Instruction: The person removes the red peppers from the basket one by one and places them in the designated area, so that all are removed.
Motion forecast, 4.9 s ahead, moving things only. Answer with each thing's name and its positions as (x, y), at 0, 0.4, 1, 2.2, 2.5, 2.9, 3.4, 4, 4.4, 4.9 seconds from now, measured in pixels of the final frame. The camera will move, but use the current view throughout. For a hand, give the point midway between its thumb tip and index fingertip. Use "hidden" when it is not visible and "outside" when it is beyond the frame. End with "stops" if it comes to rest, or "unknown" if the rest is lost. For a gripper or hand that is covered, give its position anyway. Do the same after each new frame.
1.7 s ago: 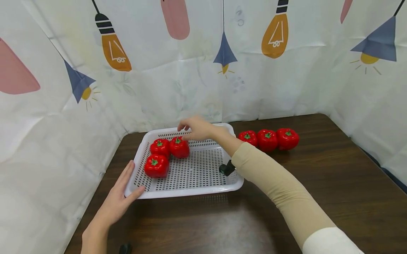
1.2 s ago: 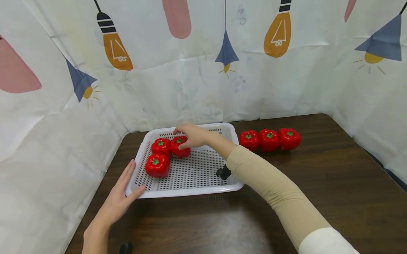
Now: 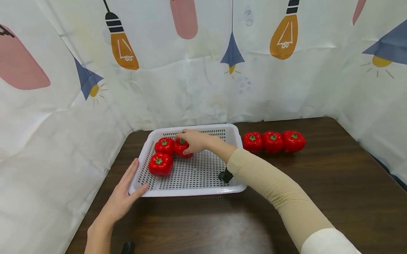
red bell pepper: (183, 148) (184, 147) (187, 144) (225, 138) (243, 136) (256, 137) (261, 147) (259, 160) (258, 163) (255, 161)
right hand: (172, 148) (173, 148) (176, 144) (217, 141) (236, 140) (250, 139) (255, 150) (254, 163) (252, 167) (250, 165)

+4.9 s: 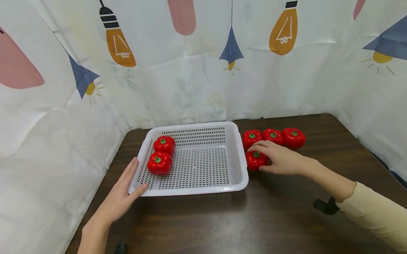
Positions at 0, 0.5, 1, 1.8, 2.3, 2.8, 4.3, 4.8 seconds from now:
red bell pepper: (160, 163) (160, 163) (160, 163) (160, 163) (160, 163) (160, 163) (163, 170) (170, 168)
right hand: (251, 163) (251, 160) (250, 154) (200, 142) (172, 152) (160, 162) (151, 175) (157, 172)

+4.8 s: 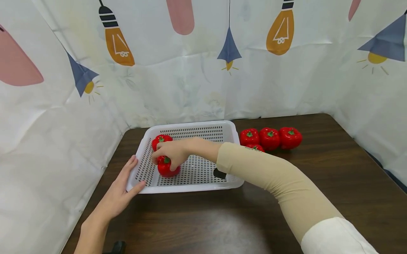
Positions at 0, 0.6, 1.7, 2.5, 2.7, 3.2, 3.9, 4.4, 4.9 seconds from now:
red bell pepper: (168, 166) (179, 162) (209, 155) (237, 147) (243, 144) (263, 140) (278, 145) (281, 153) (278, 158)
right hand: (156, 170) (168, 166) (202, 161) (232, 152) (240, 149) (260, 144) (276, 149) (277, 158) (274, 161)

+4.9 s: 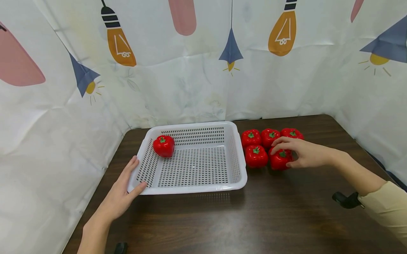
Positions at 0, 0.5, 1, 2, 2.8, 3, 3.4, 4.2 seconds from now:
right hand: (276, 162) (274, 158) (273, 158) (252, 142) (212, 136) (206, 136) (190, 131) (164, 142)

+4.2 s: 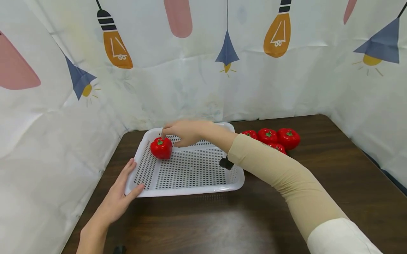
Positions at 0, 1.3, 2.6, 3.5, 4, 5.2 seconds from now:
red bell pepper: (162, 147) (160, 148) (169, 156) (183, 157) (187, 157) (214, 147)
right hand: (161, 144) (145, 155) (155, 161) (171, 163) (176, 164) (205, 158)

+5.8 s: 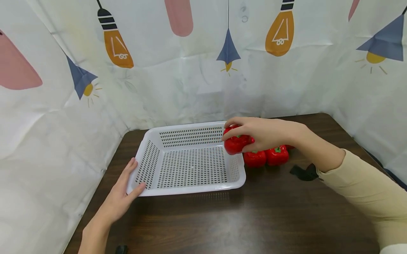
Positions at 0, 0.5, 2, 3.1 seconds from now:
red bell pepper: (237, 140) (262, 134) (305, 146) (303, 156)
right hand: (229, 148) (254, 141) (298, 149) (296, 160)

